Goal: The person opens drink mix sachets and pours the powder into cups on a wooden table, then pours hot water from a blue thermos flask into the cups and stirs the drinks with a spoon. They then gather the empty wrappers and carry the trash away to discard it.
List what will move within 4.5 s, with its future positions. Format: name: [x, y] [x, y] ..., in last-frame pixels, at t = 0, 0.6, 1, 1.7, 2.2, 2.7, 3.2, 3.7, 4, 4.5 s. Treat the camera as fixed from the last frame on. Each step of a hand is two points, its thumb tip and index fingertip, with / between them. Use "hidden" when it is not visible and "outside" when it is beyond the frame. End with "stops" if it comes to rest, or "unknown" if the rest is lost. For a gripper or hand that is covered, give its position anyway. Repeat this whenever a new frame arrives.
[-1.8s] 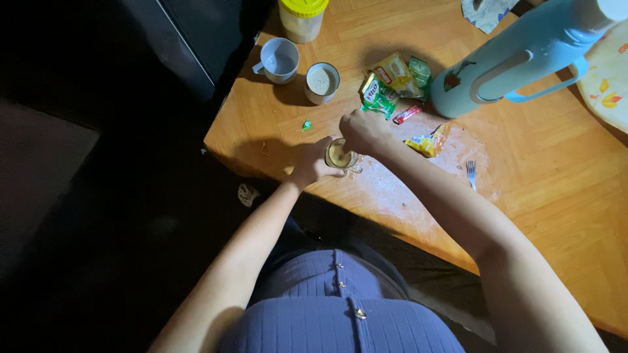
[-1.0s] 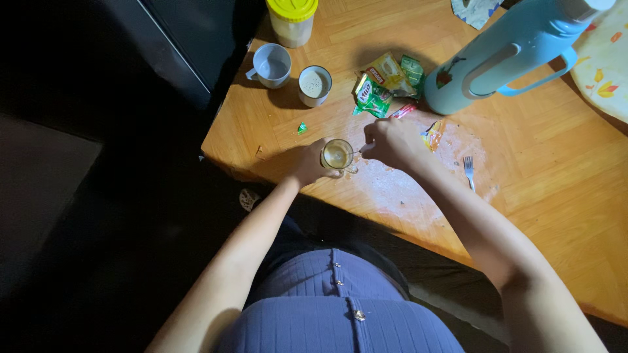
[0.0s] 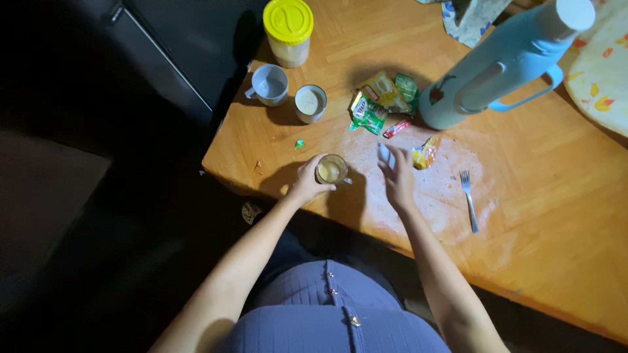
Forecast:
handheld milk frother: [386, 155] [355, 134] [361, 143] stops
blue thermos flask: [493, 73] [493, 73] [493, 73] [500, 91] [434, 179] [406, 200] [404, 196] [413, 199] [420, 200] [439, 200]
white thermos stopper: [568, 18] [568, 18] [568, 18] [540, 11] [423, 105] [355, 146] [349, 152] [349, 149] [326, 138] [301, 137]
left hand: [338, 189]/[329, 151] [338, 189]/[329, 149] [330, 199]/[313, 152] [397, 107]/[398, 44] [444, 126]/[434, 99] [382, 127]/[357, 129] [357, 144]/[356, 138] [359, 153]/[357, 130] [338, 124]/[325, 126] [299, 113]/[300, 124]
right hand: [377, 161]/[385, 143] [352, 137]/[358, 116] [532, 89]/[585, 85] [524, 79]/[536, 94] [443, 174]/[467, 175] [391, 183]/[416, 179] [382, 185]/[405, 175] [390, 182]/[409, 166] [394, 182]/[417, 176] [393, 184]/[417, 173]

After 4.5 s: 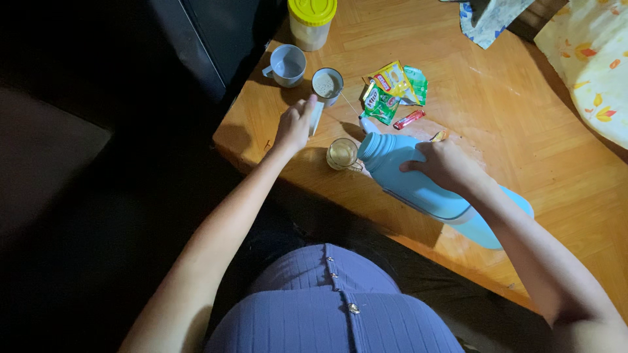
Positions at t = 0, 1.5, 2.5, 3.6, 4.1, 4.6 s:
white thermos stopper: [314, 118] [299, 130] [298, 129] [297, 131] stops
left hand: [315, 94]/[313, 106] [285, 104]/[303, 122] [283, 104]/[301, 122] [284, 108]/[301, 126] stops

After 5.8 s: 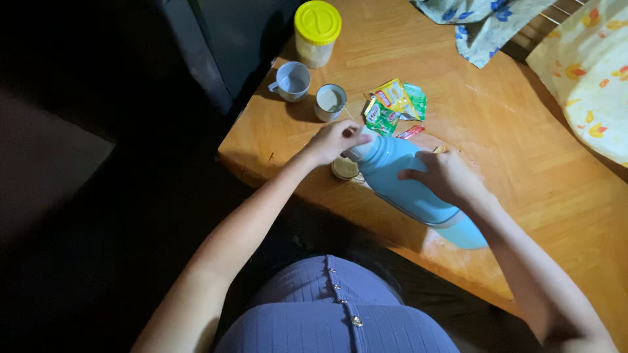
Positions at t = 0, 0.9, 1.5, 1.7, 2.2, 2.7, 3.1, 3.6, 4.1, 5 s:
blue thermos flask: [417, 189] [433, 199] [442, 192] [436, 177] [436, 27] outside [374, 11] [375, 33] [375, 18] [372, 24]
white thermos stopper: [360, 145] [409, 155] [434, 144] [430, 116] outside outside outside hidden hidden hidden
gray-blue plastic thermos cup lid: [292, 81] [292, 81] [292, 81] [292, 81] [292, 81] [293, 74] [302, 10] outside outside outside
left hand: [363, 143]/[359, 130] [417, 169]/[417, 126] [428, 160]/[448, 123] [459, 133]/[449, 98] [383, 18]/outside [302, 91]/[287, 44] [313, 27]/outside [423, 3]/outside outside [375, 4]/outside
right hand: [400, 176]/[424, 169] [435, 197]/[452, 196] [447, 184]/[470, 190] [435, 174]/[459, 185] [462, 24]/[468, 33] outside [387, 4]/[390, 9] [389, 9]/[393, 12] [385, 16]/[387, 12] [403, 85]/[422, 67]

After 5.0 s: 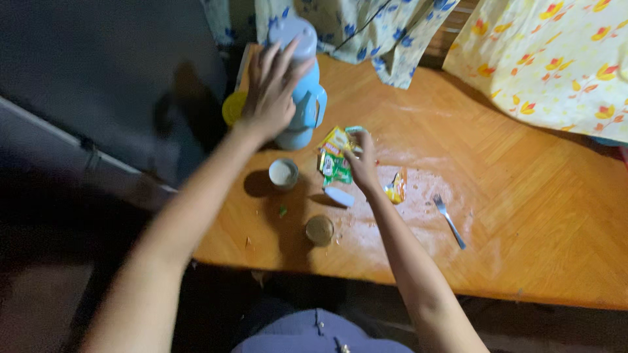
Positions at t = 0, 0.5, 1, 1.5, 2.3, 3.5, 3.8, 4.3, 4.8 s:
gray-blue plastic thermos cup lid: [292, 39] [272, 56] [249, 74] hidden hidden hidden hidden hidden hidden
left hand: [286, 95]/[307, 65] [305, 245]/[295, 222] outside/[138, 303] outside unknown
right hand: [338, 145]/[348, 125] [342, 238]/[342, 212] [250, 256]/[207, 264] outside unknown

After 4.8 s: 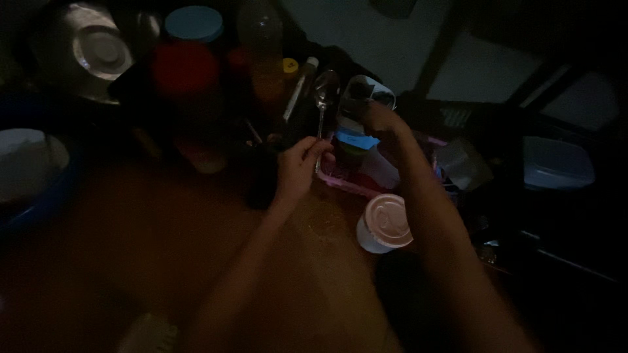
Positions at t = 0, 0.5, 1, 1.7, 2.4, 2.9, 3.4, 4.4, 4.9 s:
metal spoon: [322, 113] [303, 117] [338, 135] outside hidden hidden hidden hidden hidden
left hand: [321, 142]/[329, 148] [306, 144]/[317, 147] [331, 174]/[340, 185] outside unknown
right hand: [358, 127]/[365, 127] [372, 108]/[370, 103] [437, 147]/[429, 147] outside unknown

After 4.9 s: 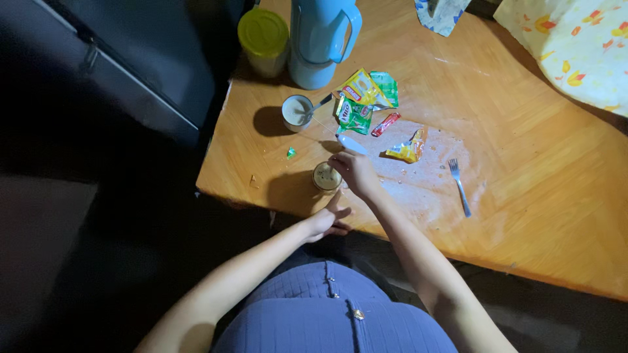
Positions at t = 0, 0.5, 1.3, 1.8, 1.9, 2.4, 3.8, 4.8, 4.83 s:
clear glass mug: [327, 177] [324, 175] [314, 161] [309, 142] [309, 141] [306, 141] [295, 135] stops
metal spoon: [333, 170] [331, 169] [324, 151] [320, 131] [323, 133] [316, 129] [334, 119] [314, 117] [317, 117]
left hand: [352, 207]/[343, 186] [335, 189]/[332, 182] [299, 162]/[297, 167] [292, 145]/[289, 157] [291, 144]/[289, 157] [289, 145]/[286, 157] [280, 139]/[280, 143] stops
right hand: [330, 163]/[331, 159] [339, 167]/[338, 162] [328, 147]/[329, 140] [325, 126]/[325, 121] [326, 126]/[326, 122] [319, 126]/[318, 122] [357, 98]/[351, 104] [327, 113]/[324, 110] [329, 108]/[327, 106]

